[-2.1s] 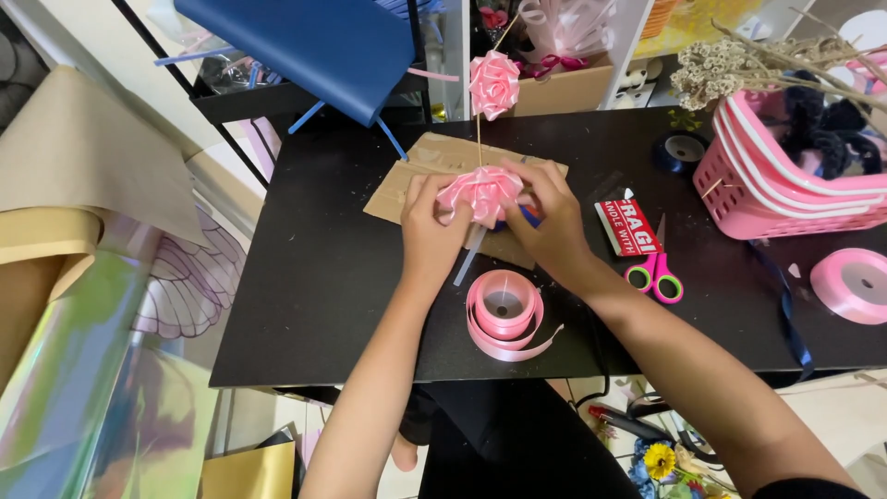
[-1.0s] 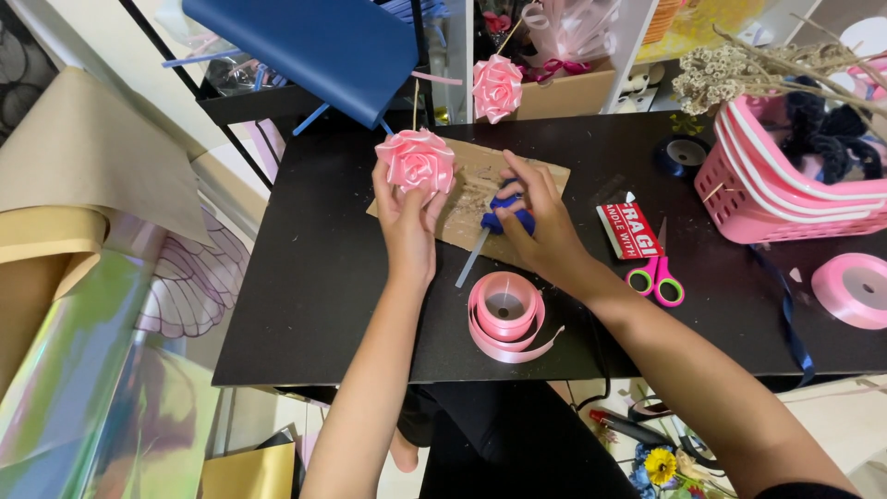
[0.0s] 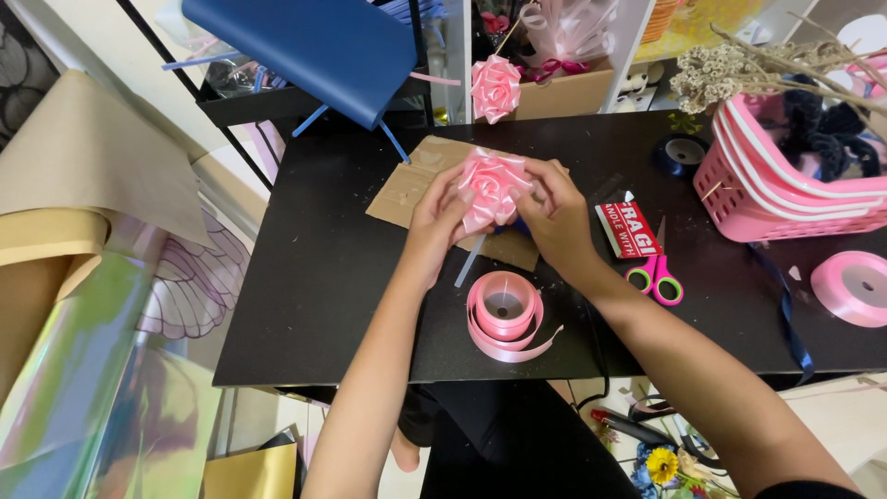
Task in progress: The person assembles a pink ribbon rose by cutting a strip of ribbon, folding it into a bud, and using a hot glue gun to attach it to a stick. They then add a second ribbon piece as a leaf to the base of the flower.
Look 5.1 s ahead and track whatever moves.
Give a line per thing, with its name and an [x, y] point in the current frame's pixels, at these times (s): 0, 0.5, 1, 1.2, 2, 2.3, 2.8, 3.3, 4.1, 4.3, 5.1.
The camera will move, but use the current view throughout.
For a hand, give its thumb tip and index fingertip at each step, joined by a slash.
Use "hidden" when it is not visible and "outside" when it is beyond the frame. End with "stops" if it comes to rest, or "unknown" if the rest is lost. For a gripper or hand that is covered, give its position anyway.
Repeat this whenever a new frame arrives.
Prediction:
pink ribbon rose on a stick: [492, 187] [489, 192] [485, 196] [486, 196] [488, 195] [480, 182] [433, 165] [416, 161] [484, 187] [495, 196] [504, 192]
left hand: [473, 193]/[470, 162] [461, 197]/[468, 170] [458, 192]/[467, 176] [456, 193]/[466, 180] [464, 197]/[470, 164] [456, 194]/[453, 155] [416, 185]/[402, 152] [419, 186]/[379, 165] [468, 203]/[460, 160] [471, 203]/[477, 166] [455, 194]/[458, 187]
right hand: [515, 187]/[519, 157] [517, 188]/[519, 164] [507, 194]/[503, 165] [509, 195]/[502, 165] [506, 193]/[501, 164] [511, 192]/[517, 144] [538, 173]/[538, 173] [517, 187]/[518, 188] [512, 187]/[520, 168] [518, 184]/[523, 177] [532, 178]/[536, 177]

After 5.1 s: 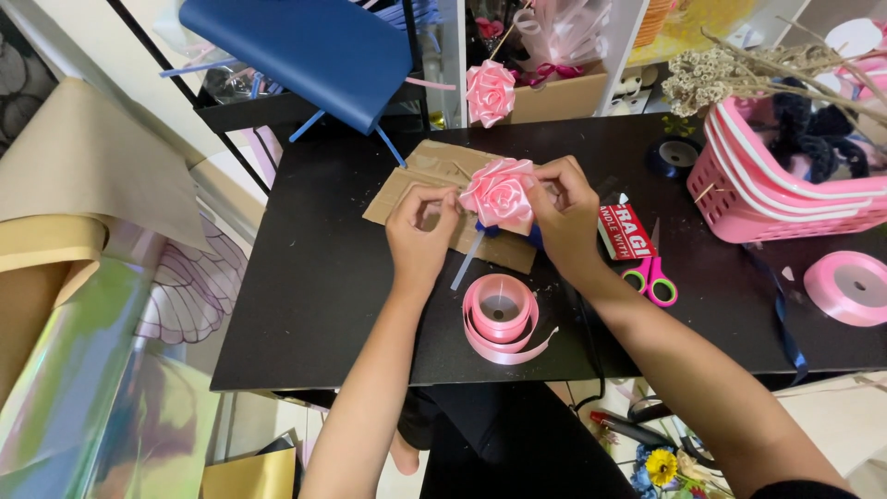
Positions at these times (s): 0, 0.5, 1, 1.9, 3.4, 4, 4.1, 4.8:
left hand: [453, 195]/[455, 188] [452, 197]/[460, 186] [452, 193]/[456, 198] [444, 191]/[458, 202] [447, 190]/[461, 204] [466, 203]/[460, 208] [455, 194]/[454, 209] [466, 202]/[473, 181]
right hand: [529, 179]/[534, 178] [535, 175]/[537, 174] [535, 174]/[537, 175] [533, 175]/[535, 176] [537, 173]/[539, 173] [536, 172]/[539, 174] [535, 172]/[537, 174] [514, 192]/[513, 180]

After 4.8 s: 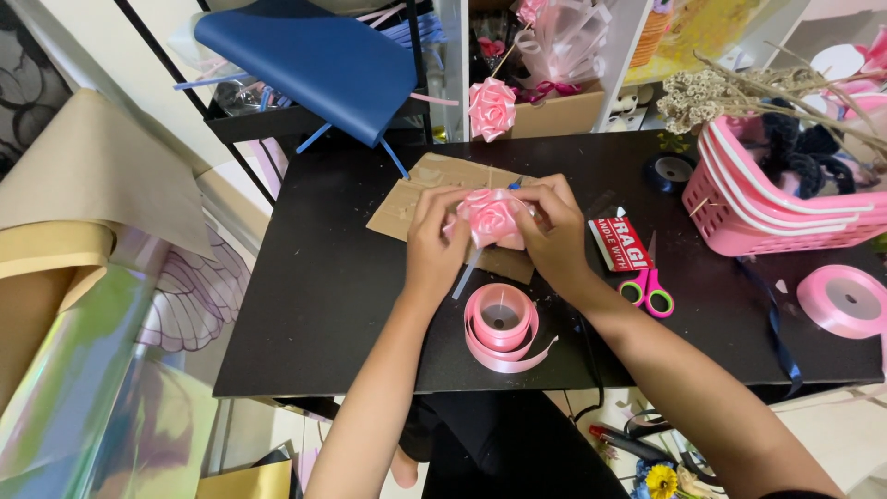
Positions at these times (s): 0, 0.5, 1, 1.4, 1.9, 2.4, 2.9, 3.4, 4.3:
pink ribbon rose on a stick: [491, 218] [431, 183] [394, 195] [405, 246] [405, 246] [413, 248] [382, 215] [372, 211] [414, 246]
left hand: [466, 213]/[473, 194] [397, 199]/[380, 181] [369, 207]/[352, 191] [361, 201]/[344, 195] [360, 188]/[363, 178] [389, 234]/[400, 216] [377, 205]/[374, 211] [373, 201]/[368, 209] [393, 231]/[399, 230]
right hand: [512, 205]/[511, 193] [525, 191]/[526, 193] [536, 190]/[537, 180] [536, 184]/[535, 177] [520, 189]/[516, 200] [523, 190]/[531, 202] [526, 188]/[524, 193] [527, 189]/[524, 191] [513, 197]/[519, 207]

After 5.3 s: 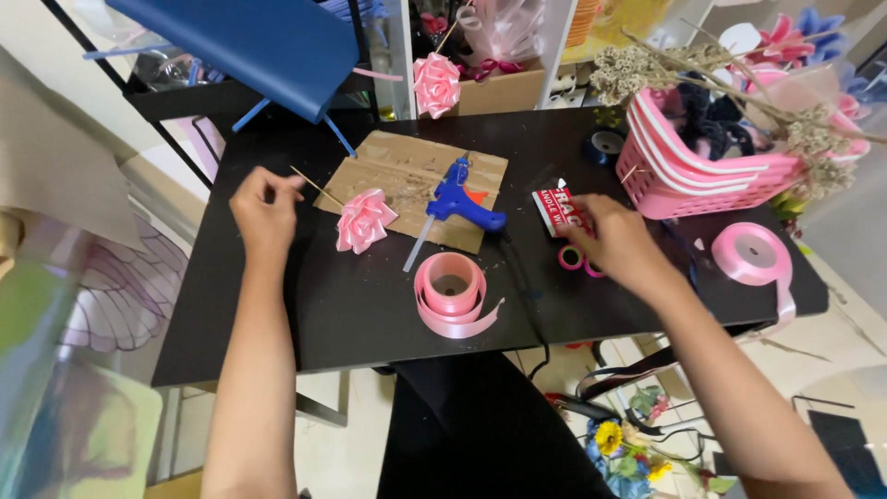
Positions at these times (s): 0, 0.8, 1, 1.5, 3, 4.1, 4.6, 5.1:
loosely wound pink ribbon roll: [450, 284] [450, 284] [432, 277] [434, 284] hidden [427, 286] stops
red FRAGILE label card: [559, 211] [540, 224] [490, 316] [428, 326] [353, 390] [371, 405] [374, 406] [380, 413]
pink and green scissors: [578, 255] [578, 255] [578, 255] [578, 255] [578, 255] [585, 262] [578, 371] [481, 383]
left hand: [301, 172]/[293, 191] [492, 296]/[476, 308] [442, 285]/[443, 305] [416, 331]/[433, 279] [345, 376]/[367, 353] [381, 390]/[416, 361] [382, 395]/[421, 368] [400, 398]/[427, 384]
right hand: [563, 231]/[569, 202] [554, 277]/[565, 216] [501, 373]/[523, 300] [436, 367]/[463, 317] [368, 363]/[376, 365] [602, 273]/[605, 266] [596, 422]/[557, 357] [500, 417]/[489, 386]

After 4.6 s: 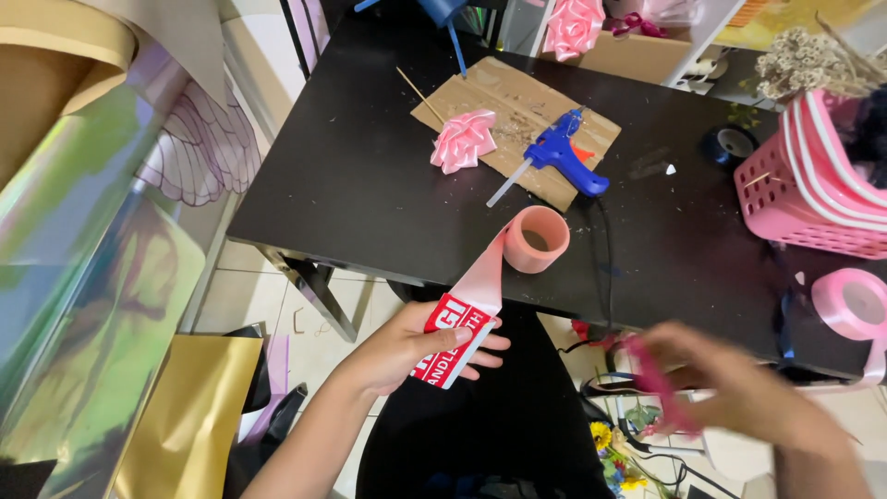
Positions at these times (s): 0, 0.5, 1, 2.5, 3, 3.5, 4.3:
red FRAGILE label card: [452, 341] [455, 350] [455, 348] [472, 361] [447, 340] [504, 305] [713, 200]
pink and green scissors: [651, 377] [549, 355] [552, 351] [540, 362] [665, 235] [765, 279] [765, 279]
left hand: [468, 333]/[499, 319] [480, 342]/[504, 338] [481, 342]/[507, 336] [494, 365]/[519, 362] [465, 330]/[485, 319] [518, 281]/[520, 284] [480, 182]/[487, 125]
right hand: [654, 433]/[630, 356] [561, 395]/[550, 361] [563, 378]/[564, 366] [542, 394]/[545, 381] [669, 267]/[688, 259] [637, 274]/[646, 246] [692, 224]/[713, 188]

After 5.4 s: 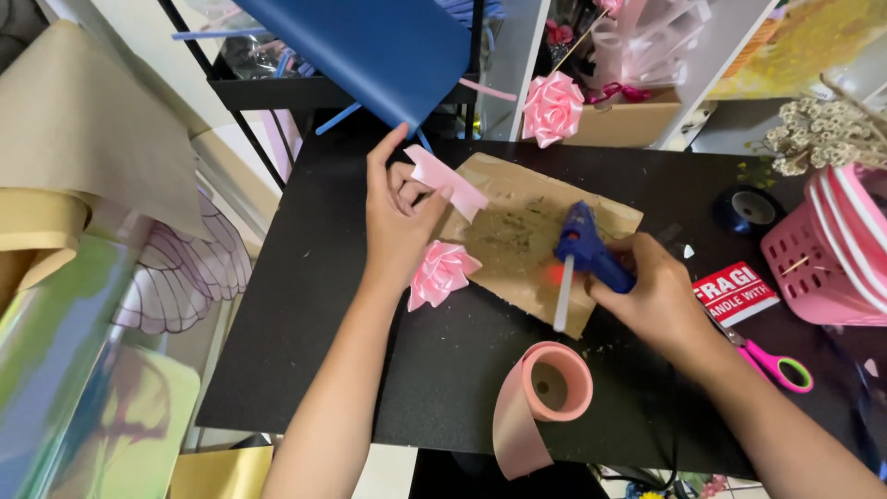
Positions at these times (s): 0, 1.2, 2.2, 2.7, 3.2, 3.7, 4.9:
blue hot glue gun: [583, 244] [604, 244] [570, 282] [565, 281] [560, 282] [576, 246] [591, 236]
short pink ribbon piece: [448, 182] [476, 186] [522, 204] [528, 209] [530, 212] [470, 162] [569, 282]
left hand: [444, 190]/[398, 132] [459, 191]/[468, 165] [494, 218]/[519, 193] [503, 222]/[527, 198] [502, 224]/[526, 200] [457, 189]/[456, 148] [560, 262]/[577, 245]
right hand: [583, 284]/[609, 252] [594, 284]/[613, 250] [570, 303]/[576, 294] [564, 299]/[578, 296] [563, 301]/[577, 295] [587, 285]/[597, 251] [600, 266]/[603, 253]

